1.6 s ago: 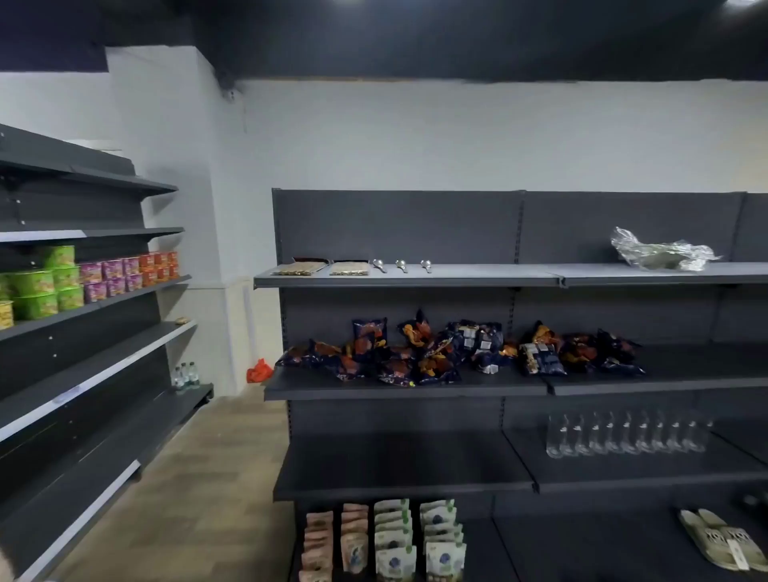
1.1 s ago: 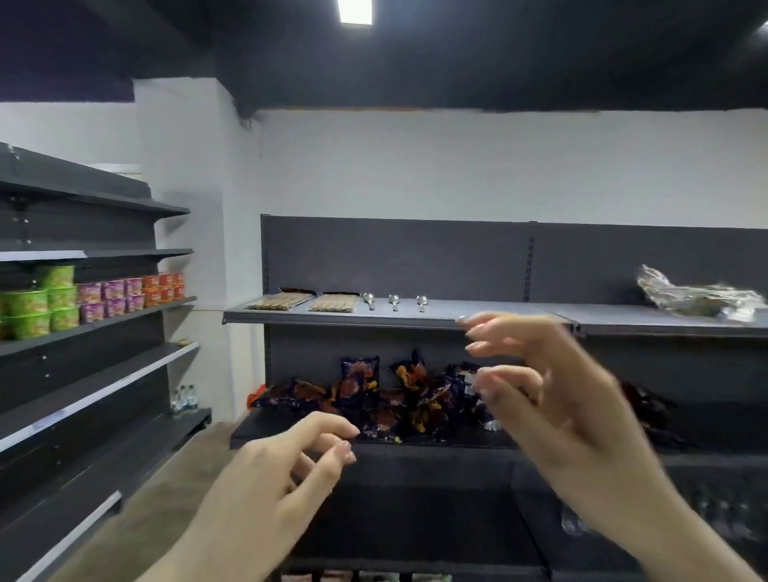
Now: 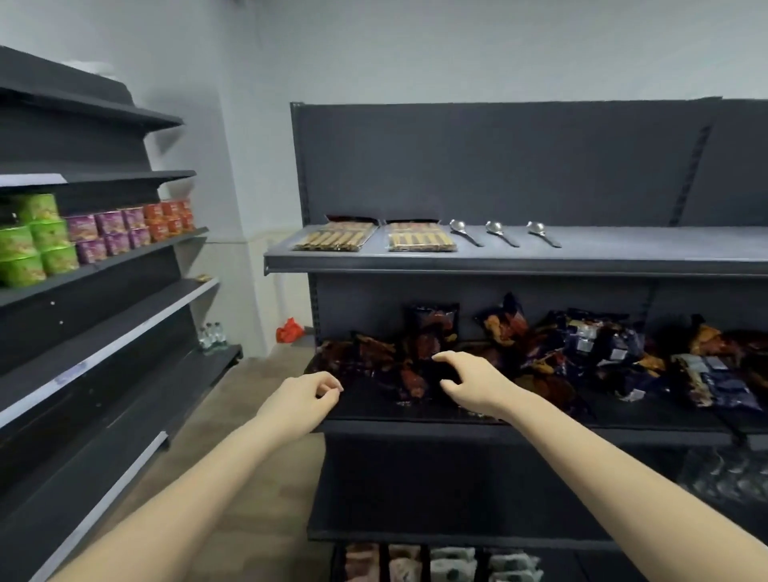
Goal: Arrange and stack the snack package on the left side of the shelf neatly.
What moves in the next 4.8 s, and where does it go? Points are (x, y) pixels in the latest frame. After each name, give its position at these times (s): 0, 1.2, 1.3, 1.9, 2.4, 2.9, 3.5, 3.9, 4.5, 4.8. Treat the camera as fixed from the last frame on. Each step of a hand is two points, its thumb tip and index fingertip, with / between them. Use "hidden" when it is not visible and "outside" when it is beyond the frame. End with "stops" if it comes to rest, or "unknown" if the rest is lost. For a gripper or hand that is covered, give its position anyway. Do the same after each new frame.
dark blue chip bag: (332, 358) (331, 354) (331, 354) (336, 355) (333, 355) (341, 365) (335, 333) (339, 340) (342, 336) (342, 334)
left hand: (335, 387)/(345, 389) (337, 356)/(339, 366) (329, 353)/(333, 364) (322, 351)/(310, 360) (335, 376)/(337, 350) (316, 379)/(334, 366) (322, 326)/(299, 308) (337, 347)/(320, 338) (336, 343)/(321, 332) (338, 343)/(320, 332)
right hand: (443, 378)/(433, 353) (349, 363)/(344, 349) (353, 365)/(349, 350) (356, 356)/(354, 340) (342, 349)/(339, 335) (323, 351)/(324, 333) (349, 319)/(356, 314) (365, 332)/(370, 318) (372, 367)/(379, 357) (374, 368)/(379, 355)

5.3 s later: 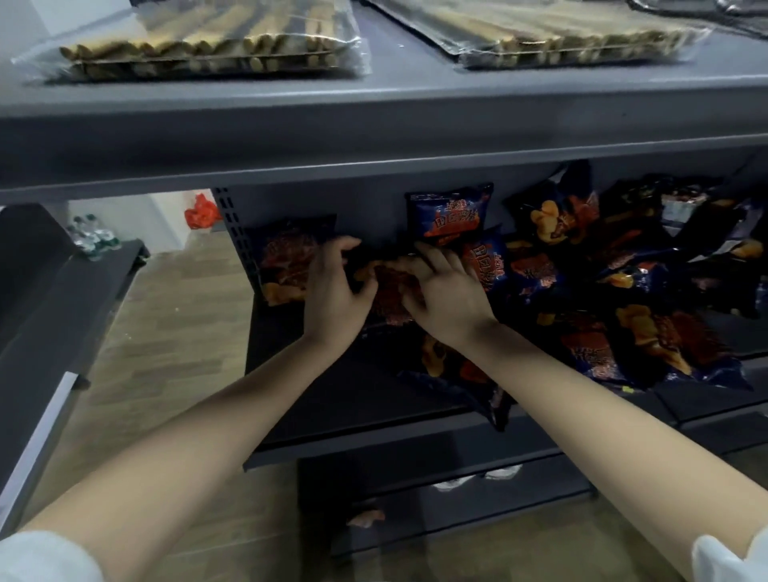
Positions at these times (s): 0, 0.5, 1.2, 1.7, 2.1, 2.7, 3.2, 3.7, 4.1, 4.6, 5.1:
dark blue chip bag: (454, 365) (515, 358) (515, 381) (458, 392) (373, 351) (237, 344) (261, 314) (288, 297) (300, 296) (292, 281) (292, 281)
left hand: (369, 274)/(354, 243) (514, 370)/(488, 308) (508, 380)/(478, 336) (465, 394)/(441, 336) unknown
right hand: (403, 289)/(404, 258) (514, 342)/(512, 315) (513, 377)/(525, 330) (460, 378)/(489, 323) (395, 316)/(388, 231) (283, 359)/(276, 319) (338, 325)/(342, 295) (376, 345)/(373, 314) (379, 342)/(373, 309) (392, 330)/(390, 294) (462, 346)/(460, 311)

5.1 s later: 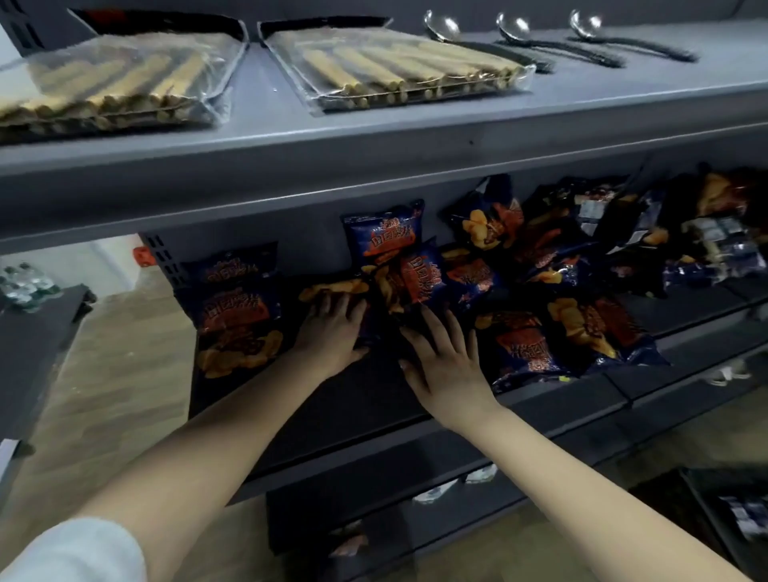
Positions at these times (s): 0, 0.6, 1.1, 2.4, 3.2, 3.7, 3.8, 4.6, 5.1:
dark blue chip bag: (335, 307) (356, 338) (342, 396) (266, 349) (268, 353) (251, 351) (250, 350) (243, 343) (246, 341)
left hand: (369, 346)/(363, 294) (370, 383)/(399, 341) (337, 457)/(371, 422) (190, 396)/(172, 366) (261, 387)/(208, 331) (255, 369)/(209, 313) (254, 371)/(209, 317) (248, 386)/(220, 337) (250, 384)/(219, 336)
right hand: (403, 359)/(401, 324) (401, 364)/(404, 332) (348, 349)/(346, 322) (299, 366)/(308, 366) (270, 374)/(307, 319) (254, 373)/(275, 320) (250, 381)/(283, 317) (255, 374)/(267, 322) (254, 374)/(269, 326)

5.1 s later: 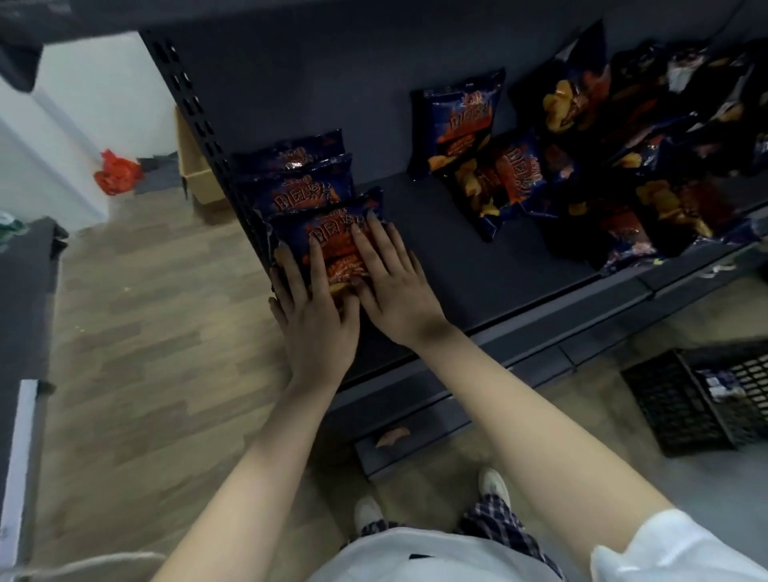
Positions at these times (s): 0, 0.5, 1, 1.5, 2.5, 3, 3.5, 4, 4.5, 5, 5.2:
dark blue chip bag: (686, 210) (686, 210) (686, 210) (680, 207) outside (666, 188) (523, 182) (398, 306) (379, 300) (367, 287) (365, 287)
left hand: (348, 288)/(310, 237) (349, 280)/(298, 233) (621, 232)/(595, 196) (703, 250)/(708, 189) outside/(752, 96) unknown
right hand: (354, 276)/(358, 224) (390, 273)/(380, 220) (619, 221)/(608, 173) (712, 231)/(706, 189) outside outside/(674, 193) (584, 148)/(502, 151) (412, 276)/(413, 255) (397, 283)/(419, 227) (391, 290)/(409, 229) (395, 293)/(409, 231)

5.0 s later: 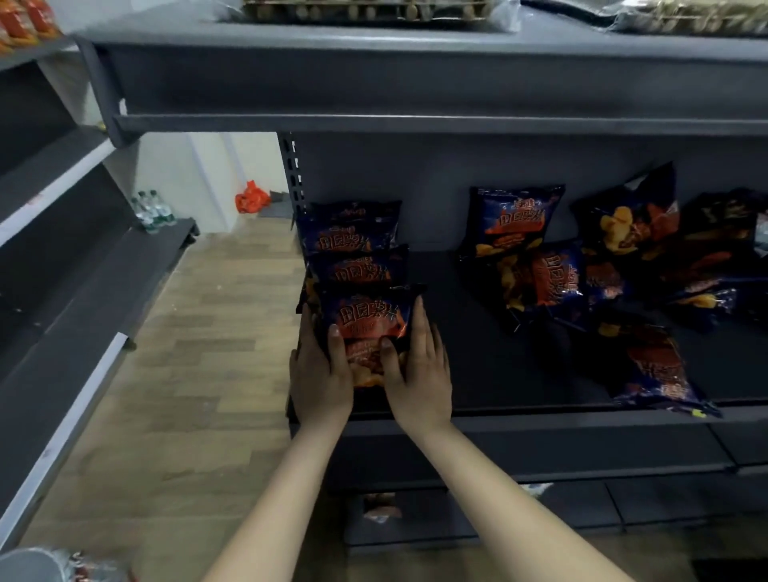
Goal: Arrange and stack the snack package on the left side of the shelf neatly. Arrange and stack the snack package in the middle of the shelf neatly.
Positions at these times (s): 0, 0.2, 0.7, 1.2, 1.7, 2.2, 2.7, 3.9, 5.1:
dark blue chip bag: (648, 364) (648, 364) (648, 364) (648, 364) (648, 364) (648, 364) (662, 360) (557, 318) (510, 336)
left hand: (333, 326)/(310, 297) (327, 326)/(317, 303) (323, 325)/(318, 306) (319, 323)/(314, 308) (316, 323)/(290, 288) (585, 324)/(571, 275) (645, 425)/(670, 362) (557, 308)/(540, 284) (512, 355)/(463, 309)
right hand: (385, 343)/(420, 296) (386, 346)/(417, 297) (371, 352)/(419, 295) (369, 348)/(408, 300) (394, 351)/(437, 299) (619, 340)/(630, 301) (698, 411)/(715, 382) (648, 370)/(582, 336) (534, 373)/(533, 330)

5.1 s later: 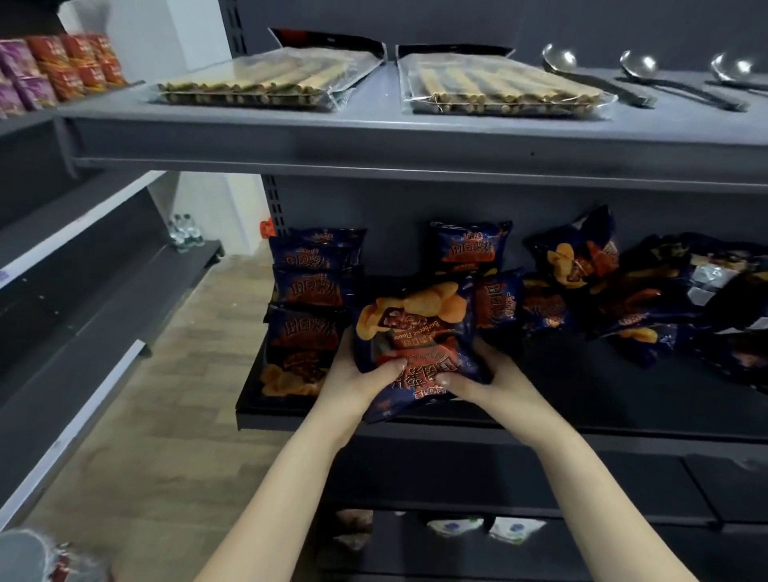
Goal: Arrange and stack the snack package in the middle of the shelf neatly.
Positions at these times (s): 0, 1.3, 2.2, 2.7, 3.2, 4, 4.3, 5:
dark blue chip bag: (416, 344) (421, 308) (399, 266) stops
dark blue chip bag: (468, 248) (468, 248) (468, 248) (468, 248) (492, 253) (492, 294) (497, 353) (463, 394)
left hand: (413, 360)/(385, 320) (428, 309)/(391, 287) (437, 371)/(432, 343) (437, 373)/(432, 343) (436, 371)/(431, 344) (431, 369)/(426, 344) (451, 317)/(442, 311) (457, 379)/(445, 362)
right hand: (433, 378)/(435, 340) (442, 333)/(440, 309) (429, 281)/(431, 276) (454, 269)/(467, 249) (501, 258)/(496, 235) (500, 265)/(490, 244) (501, 320)/(488, 299) (485, 406)/(479, 372)

